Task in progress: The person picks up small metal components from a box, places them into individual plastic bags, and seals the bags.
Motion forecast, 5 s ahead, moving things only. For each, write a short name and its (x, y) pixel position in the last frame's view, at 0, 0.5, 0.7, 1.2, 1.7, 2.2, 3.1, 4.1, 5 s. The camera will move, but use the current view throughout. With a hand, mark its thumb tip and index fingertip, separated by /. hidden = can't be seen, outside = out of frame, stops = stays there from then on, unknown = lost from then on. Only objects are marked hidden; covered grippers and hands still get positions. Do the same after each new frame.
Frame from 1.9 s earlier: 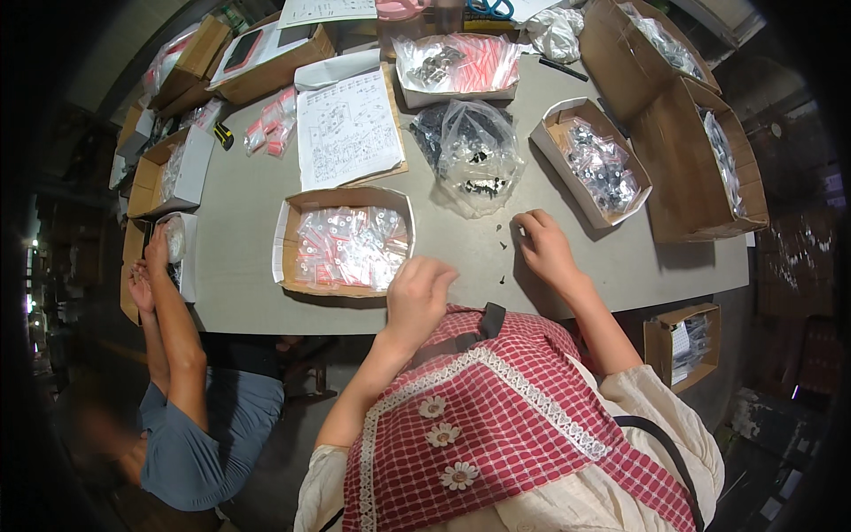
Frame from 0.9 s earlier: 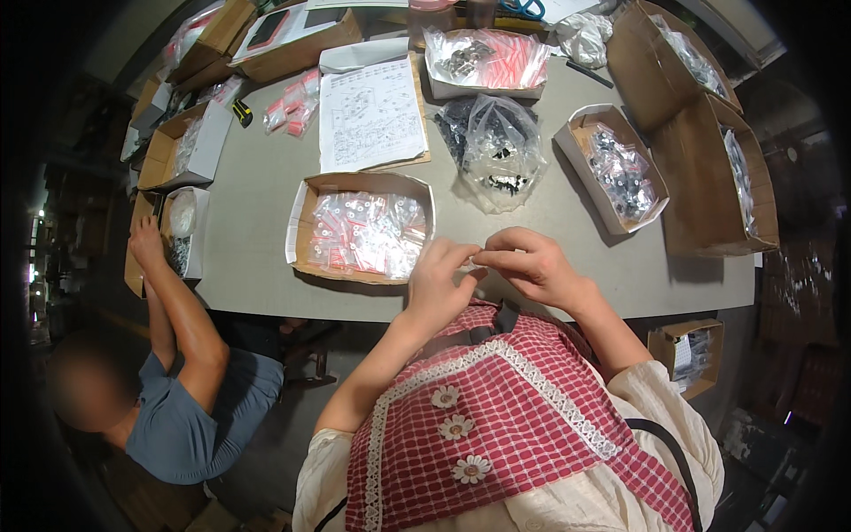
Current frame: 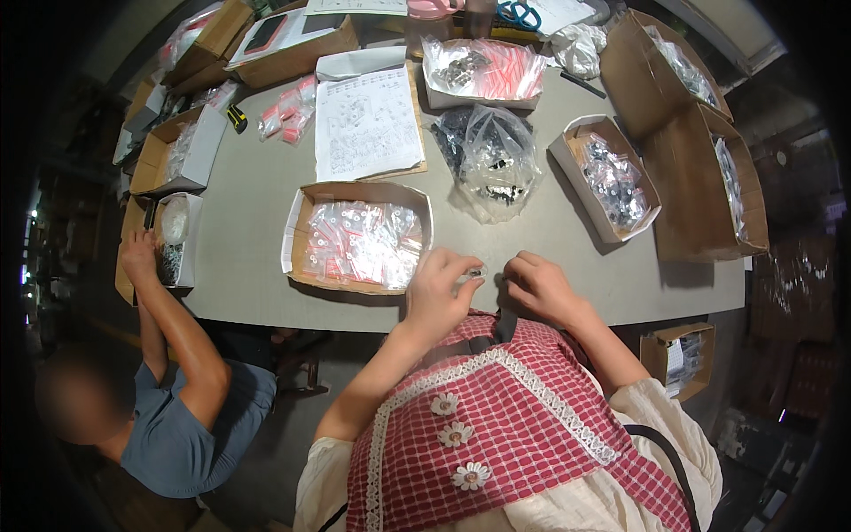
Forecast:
small clear zip bag: (473, 273) (475, 275) (478, 264) (466, 283) (472, 291) (543, 244) (623, 200) hidden hidden
small clear zip bag: hidden hidden hidden hidden hidden hidden (385, 264) (433, 277) (419, 288)
small black screw: (505, 277) (480, 271) hidden hidden hidden hidden hidden hidden hidden
left hand: (475, 280)/(476, 265) (473, 283)/(477, 266) (476, 281)/(473, 261) (462, 267)/(462, 270) (461, 265)/(461, 271) (411, 255)/(393, 242) (397, 265)/(389, 253) (427, 264)/(431, 257) (419, 270)/(411, 282)
right hand: (514, 284)/(510, 274) (502, 278)/(492, 266) (493, 265)/(493, 257) (476, 271)/(476, 262) (476, 269)/(483, 279) (547, 233)/(543, 226) (620, 199)/(623, 187) (442, 280)/(441, 267) (492, 226)/(491, 218)

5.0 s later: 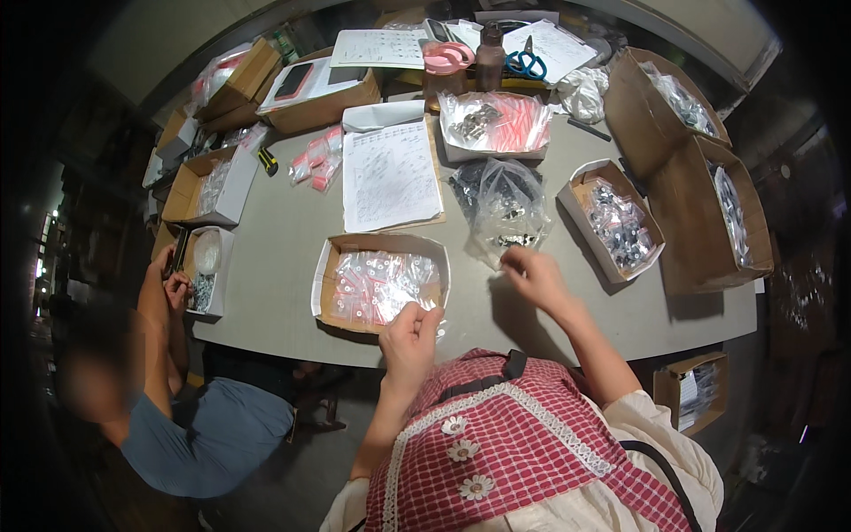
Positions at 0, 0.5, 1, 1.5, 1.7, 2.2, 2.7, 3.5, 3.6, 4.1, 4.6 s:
small clear zip bag: (437, 329) (466, 325) (469, 332) (478, 332) (489, 324) (484, 325) (485, 333) (488, 327) (487, 317) (492, 315) (486, 319)
small black screws: hidden (514, 264) (530, 278) (530, 278) (530, 278) (530, 278) (530, 278) (530, 278) (530, 278) (530, 278) (537, 271)
left hand: (438, 312)/(431, 323) (466, 322)/(469, 314) (469, 322)/(460, 323) (478, 325)/(475, 322) (478, 326)/(470, 327) (477, 322)/(470, 305) (476, 320)/(470, 307) (483, 332)/(477, 331) (481, 329)/(475, 318) (487, 334)/(488, 311) (496, 330)/(488, 310)
right hand: (506, 271)/(505, 264) (523, 283)/(515, 265) (546, 284)/(545, 266) (531, 294)/(526, 278) (496, 326)/(487, 307) (494, 327)/(487, 316) (496, 333)/(500, 334) (493, 325)/(500, 326) (495, 315)/(501, 312) (492, 320)/(492, 302) (547, 283)/(537, 274)

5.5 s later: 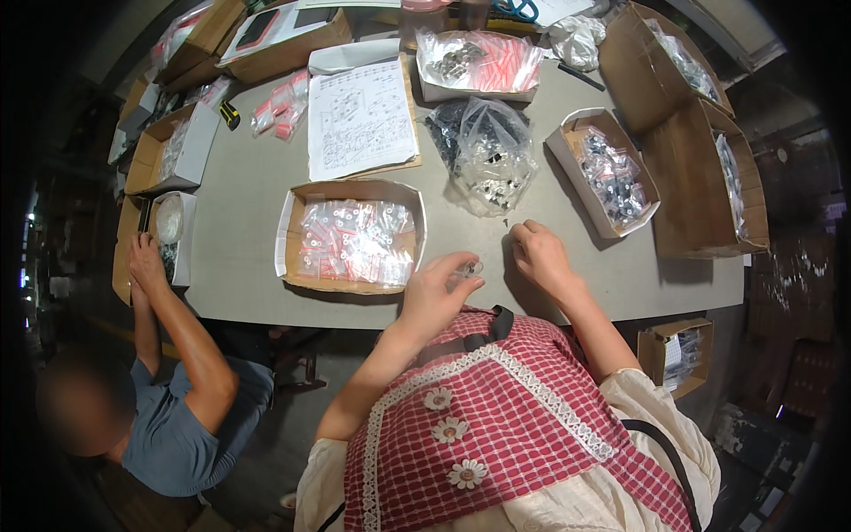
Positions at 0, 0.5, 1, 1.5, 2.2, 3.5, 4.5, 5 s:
small clear zip bag: hidden hidden hidden hidden hidden (386, 217) (412, 253) (426, 254)
left hand: (477, 280)/(473, 258) (476, 281)/(470, 256) (467, 278)/(462, 253) (463, 262)/(462, 261) (461, 257)/(462, 264) (387, 219)/(386, 227) (408, 243)/(406, 230) (428, 248)/(424, 231)
right hand: (520, 246)/(519, 237) (504, 249)/(504, 239) (476, 273)/(475, 263) (481, 268)/(479, 258) (489, 266)/(485, 273) (452, 243)/(446, 237) (436, 245)/(423, 231) (439, 264)/(442, 268)

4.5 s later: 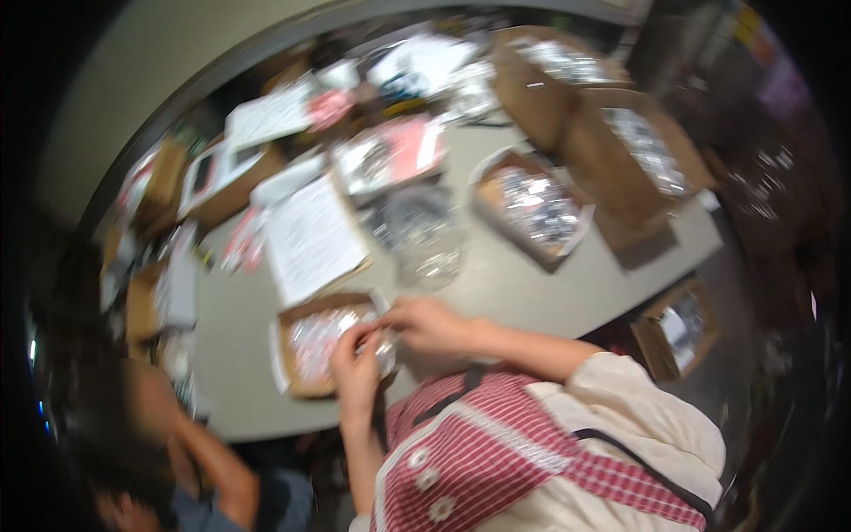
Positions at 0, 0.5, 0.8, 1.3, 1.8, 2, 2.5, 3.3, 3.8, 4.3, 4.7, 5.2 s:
small clear zip bag: (383, 343) (394, 340) (393, 348) (411, 350) (420, 327) (427, 325) (431, 334) (438, 329) (433, 331) (433, 330) (429, 328) (422, 331)
left hand: (376, 336)/(372, 326) (392, 335)/(385, 322) (387, 341)/(385, 344) (409, 347)/(406, 357) (425, 345)/(409, 316) (432, 343)/(420, 316) (442, 342)/(427, 326) (446, 338)/(432, 319) (444, 339)/(429, 321) (445, 338)/(430, 319) (439, 337)/(423, 317) (428, 336)/(417, 317)
right hand: (399, 330)/(385, 323) (409, 344)/(413, 347) (403, 353)/(411, 349) (417, 344)/(423, 344) (429, 329)/(422, 313) (432, 329)/(423, 309) (455, 273)/(443, 261) (455, 318)/(448, 313) (459, 267)/(456, 259) (454, 273)/(448, 264) (449, 297)/(445, 289) (433, 332)/(431, 325)

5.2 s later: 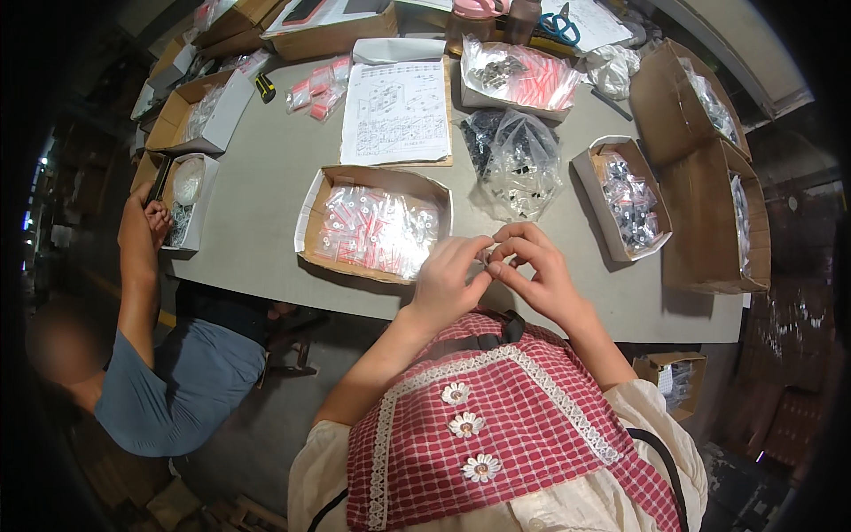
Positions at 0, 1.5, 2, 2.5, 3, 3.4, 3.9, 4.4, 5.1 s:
small clear zip bag: (487, 258) (483, 281) (569, 244) hidden hidden hidden hidden hidden hidden
small clear zip bag: hidden hidden hidden hidden (429, 247) (414, 243) (451, 255) (464, 272) (472, 272)
left hand: (488, 266)/(490, 241) (473, 261)/(473, 266) (424, 238)/(409, 220) (415, 224)/(400, 218) (428, 232)/(439, 240) (412, 234)/(405, 236) (445, 243)/(440, 238) (465, 261)/(461, 269) (472, 261)/(472, 270)
right hand: (499, 265)/(499, 257) (505, 268)/(499, 274) (574, 235)/(571, 223) (504, 243)/(498, 236) (465, 231)/(455, 217) (466, 221)/(463, 216) (462, 259)/(467, 262) (470, 269)/(480, 277) (481, 267)/(484, 279)

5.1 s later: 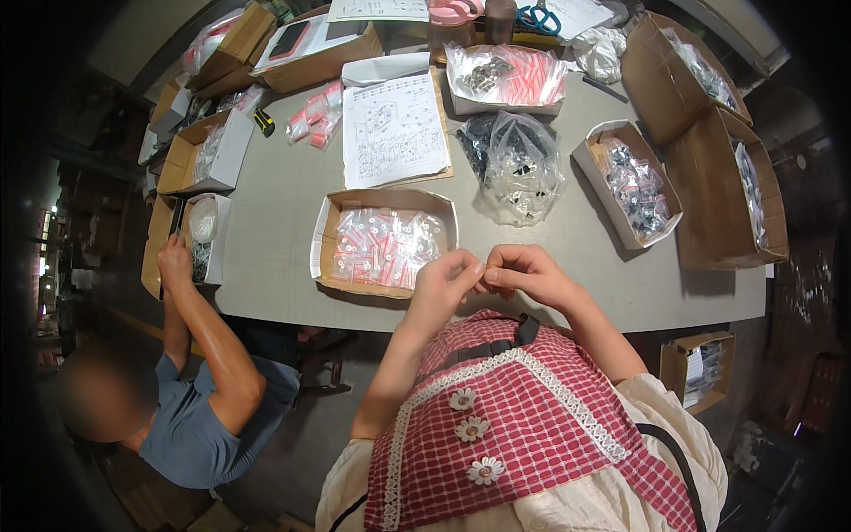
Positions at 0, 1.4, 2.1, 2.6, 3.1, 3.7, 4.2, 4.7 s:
small clear zip bag: (481, 279) (488, 270) (498, 271) (492, 282) (496, 277) (494, 257) (498, 257) (489, 252)
left hand: (480, 269)/(481, 277) (480, 277)/(474, 268) (500, 284)/(495, 261) (482, 260)/(504, 262) (492, 280)/(499, 271) (502, 273)/(500, 247) (501, 272)/(500, 243) (493, 267)/(492, 243)
right hand: (488, 274)/(494, 285) (501, 266)/(504, 256) (508, 281)/(503, 268) (501, 278)/(504, 268) (511, 266)/(502, 257) (520, 212)/(520, 207) (535, 236)/(524, 221) (515, 203)/(515, 197)

